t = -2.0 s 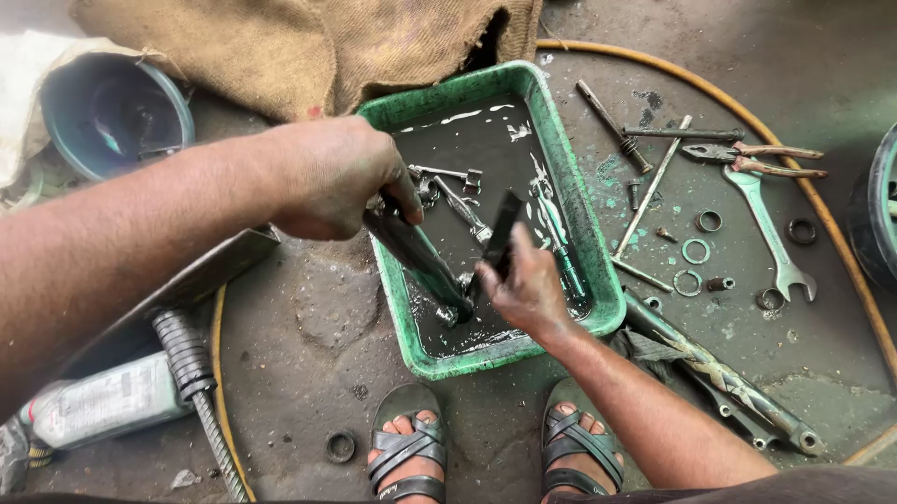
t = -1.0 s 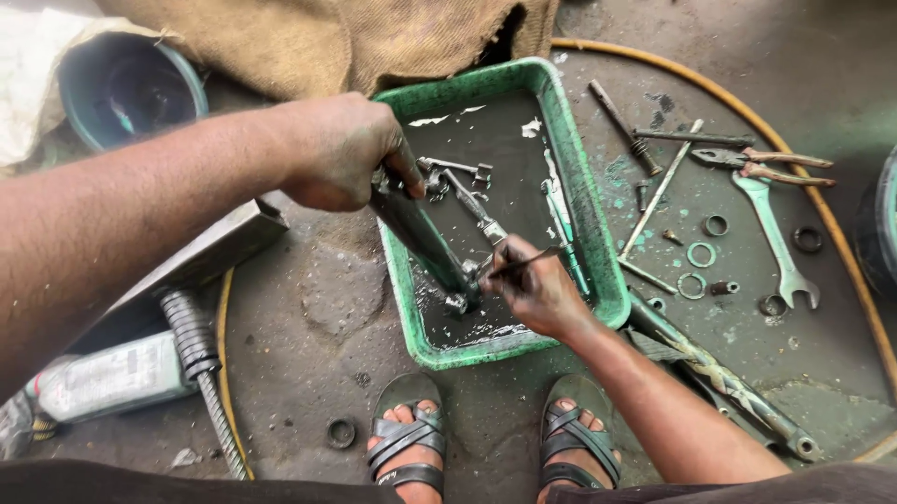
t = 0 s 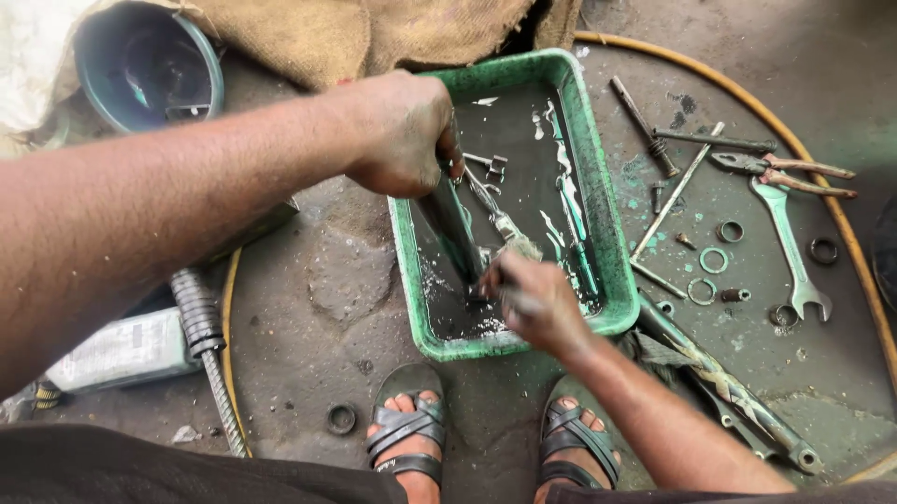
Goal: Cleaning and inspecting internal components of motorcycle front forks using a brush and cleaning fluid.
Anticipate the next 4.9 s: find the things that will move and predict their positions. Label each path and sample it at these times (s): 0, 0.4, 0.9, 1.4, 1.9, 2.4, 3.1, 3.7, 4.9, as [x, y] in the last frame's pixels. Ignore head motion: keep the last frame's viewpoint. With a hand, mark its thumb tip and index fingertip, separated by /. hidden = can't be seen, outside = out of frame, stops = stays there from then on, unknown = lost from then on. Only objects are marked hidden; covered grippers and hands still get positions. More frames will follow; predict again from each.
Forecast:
black fork outer tube with decal: [447, 227] [450, 224] [452, 227] [469, 237] [485, 252] [458, 235] [440, 229] [447, 221] [454, 226]
flat dark metal scraper blade: [516, 293] [529, 280] [529, 264] [529, 280] [521, 275] [501, 276] [531, 264] [527, 248] [558, 230]
left hand: [418, 174]/[456, 176] [420, 168]/[454, 173] [418, 174]/[455, 176] [450, 185]/[463, 179] [466, 208]/[491, 190] [448, 182]/[466, 178] [423, 167]/[450, 171] [418, 166]/[448, 160] [423, 162]/[458, 173]
right hand: [500, 276]/[499, 277] [516, 281]/[516, 271] [527, 277]/[520, 264] [518, 283]/[509, 276] [524, 264]/[527, 251] [498, 283]/[495, 269] [518, 267]/[520, 262] [513, 258]/[528, 251] [515, 238]/[528, 233]

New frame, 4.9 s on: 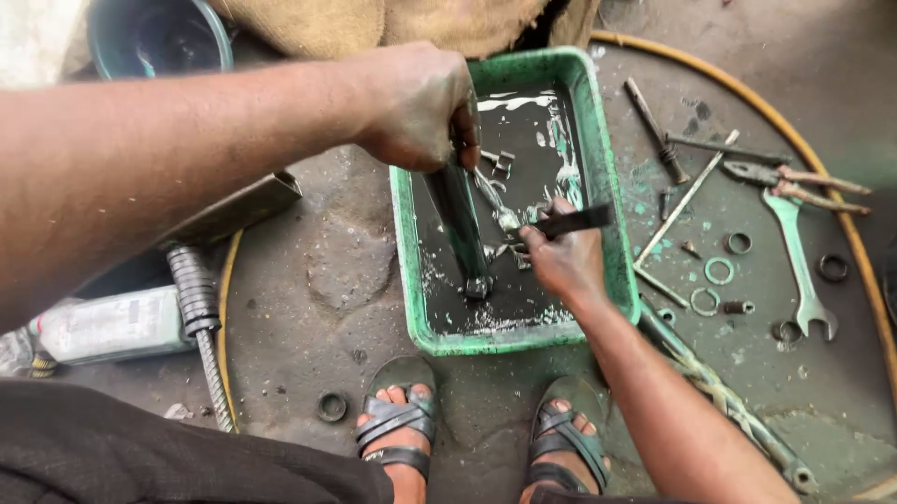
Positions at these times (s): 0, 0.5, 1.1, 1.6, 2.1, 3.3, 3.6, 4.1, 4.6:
black fork outer tube with decal: [455, 213] [457, 225] [458, 230] [440, 215] [444, 216] [474, 212] [471, 212] [454, 218] [448, 214]
flat dark metal scraper blade: [561, 225] [558, 218] [536, 236] [567, 289] [532, 272] [556, 234] [560, 237] [551, 218] [561, 260]
left hand: [427, 145]/[463, 158] [425, 162]/[464, 180] [415, 168]/[446, 199] [366, 141]/[418, 161] [390, 161]/[433, 167] [450, 169]/[443, 172] [444, 171]/[457, 162] [387, 190]/[437, 182] [372, 181]/[424, 171]
right hand: [516, 232]/[530, 227] [514, 230]/[531, 232] [506, 250]/[522, 247] [520, 275]/[530, 275] [495, 275]/[512, 270] [528, 230]/[547, 235] [536, 228]/[549, 234] [519, 242]/[525, 236] [518, 255]/[530, 264]

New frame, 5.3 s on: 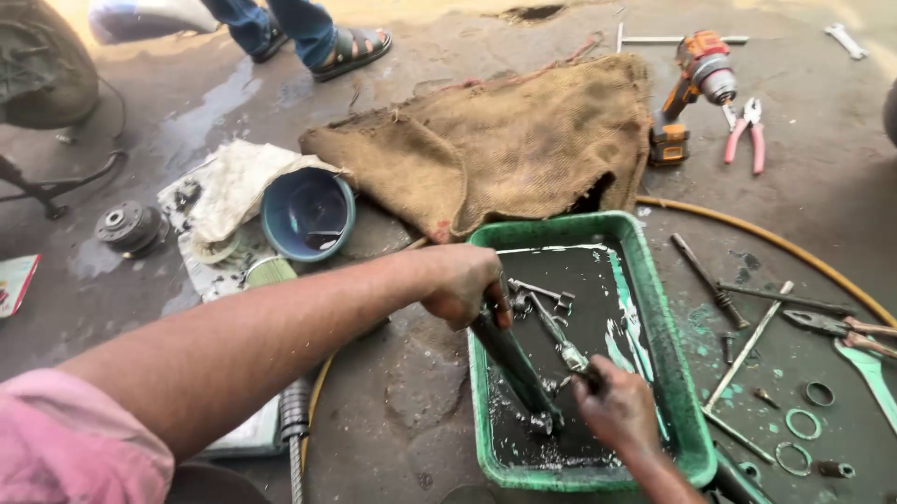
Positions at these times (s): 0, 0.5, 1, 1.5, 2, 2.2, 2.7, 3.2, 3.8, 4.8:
black fork outer tube with decal: [513, 364] [499, 348] [501, 346] [507, 347] [509, 345] [505, 346] [503, 348] [496, 344] [494, 333] [487, 340]
flat dark metal scraper blade: [589, 375] [568, 357] [550, 377] hidden hidden hidden hidden hidden hidden hidden
black-handled paintbrush: [563, 346] [563, 346] [563, 346] [563, 346] [603, 348] [602, 353] [573, 355] [575, 356] [578, 382] [568, 391]
left hand: [458, 319]/[506, 323] [450, 312]/[493, 311] [449, 310]/[494, 310] [453, 310]/[501, 319] [467, 321]/[520, 296] [461, 319]/[510, 300] [456, 304]/[507, 308] [451, 304]/[498, 310] [449, 315]/[488, 298] [438, 314]/[470, 297]
right hand: [578, 381]/[585, 377] [584, 380]/[579, 356] [571, 396]/[568, 380] [567, 370]/[583, 339] [584, 355]/[591, 331] [575, 370]/[589, 352] [537, 376]/[540, 361] [567, 359]/[570, 341] [550, 399]/[546, 386] [569, 393]/[560, 378]

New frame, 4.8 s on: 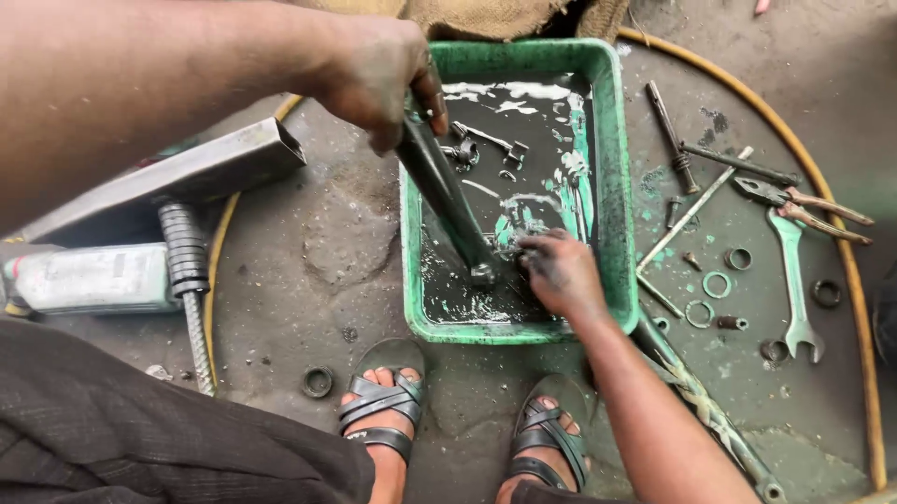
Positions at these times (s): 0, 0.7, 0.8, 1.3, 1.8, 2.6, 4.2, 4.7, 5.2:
black fork outer tube with decal: [443, 193] [468, 192] [472, 191] [466, 173] [482, 169] [484, 184] [472, 190] [462, 170] [464, 156]
black-handled paintbrush: [535, 258] [576, 234] [561, 248] [592, 236] [570, 263] [586, 245] hidden hidden [538, 223]
left hand: [380, 153]/[425, 137] [438, 119]/[426, 134] [436, 128]/[427, 137] [425, 105]/[423, 132] [440, 146]/[412, 140] [413, 108]/[470, 124] [418, 131]/[477, 142] [421, 142]/[475, 150] [384, 98]/[441, 104]
right hand: [527, 260]/[520, 244] [555, 232]/[559, 218] [561, 258]/[561, 234] [553, 242]/[558, 229] [562, 266]/[561, 240] [554, 244]/[557, 235] unknown

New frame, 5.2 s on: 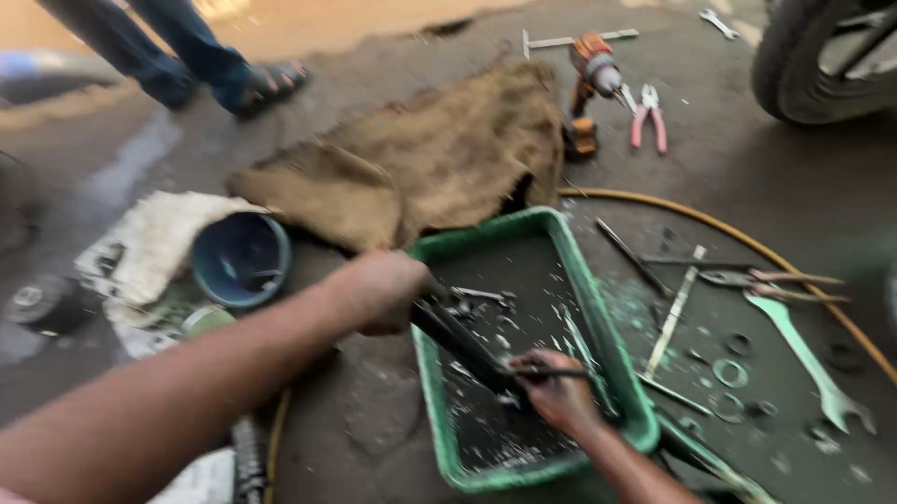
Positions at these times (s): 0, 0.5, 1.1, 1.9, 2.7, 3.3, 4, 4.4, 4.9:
black fork outer tube with decal: [462, 344] [471, 353] [459, 347] [462, 351] [458, 344] [461, 319] [482, 354] [476, 336] [476, 336]
black-handled paintbrush: [540, 371] [567, 356] [568, 374] [567, 379] [561, 370] [542, 394] stops
left hand: [401, 320]/[439, 312] [418, 320]/[446, 317] [404, 314]/[441, 313] [399, 324]/[433, 313] [440, 331]/[403, 351] [413, 345]/[420, 383] [485, 431]/[474, 446] [416, 405]/[415, 390] [436, 396]/[444, 367]
right hand: [522, 380]/[519, 366] [552, 377]/[547, 367] [548, 390]/[533, 379] [557, 387]/[553, 376] [533, 367]/[535, 355] [611, 421]/[590, 396] [607, 437]/[596, 410] [606, 439]/[601, 425] [677, 336]/[677, 326]

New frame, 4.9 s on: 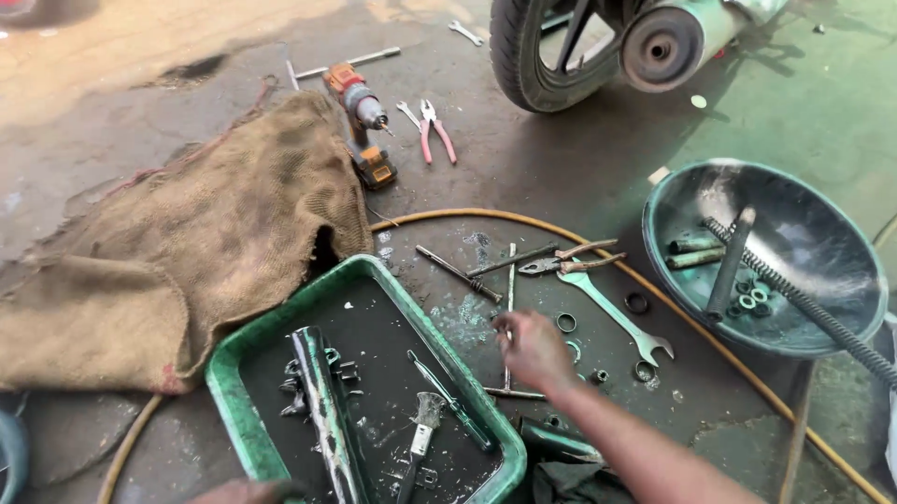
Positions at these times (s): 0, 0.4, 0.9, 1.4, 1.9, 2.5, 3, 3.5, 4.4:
black fork outer tube with mounting lugs: [561, 444] [561, 444] [606, 413] [610, 417] [657, 448] outside [356, 488] [281, 458] outside
black-handled paintbrush: [418, 448] [418, 448] [418, 448] [418, 448] [418, 448] [418, 448] [418, 448] [418, 448] [427, 426]
right hand: [493, 340]/[491, 329] [518, 357]/[517, 346] [555, 395]/[560, 381] [566, 412]/[570, 372] [600, 449]/[601, 370] outside/[519, 492] [452, 400]/[452, 296] [374, 383]/[363, 395] [399, 449]/[392, 435]

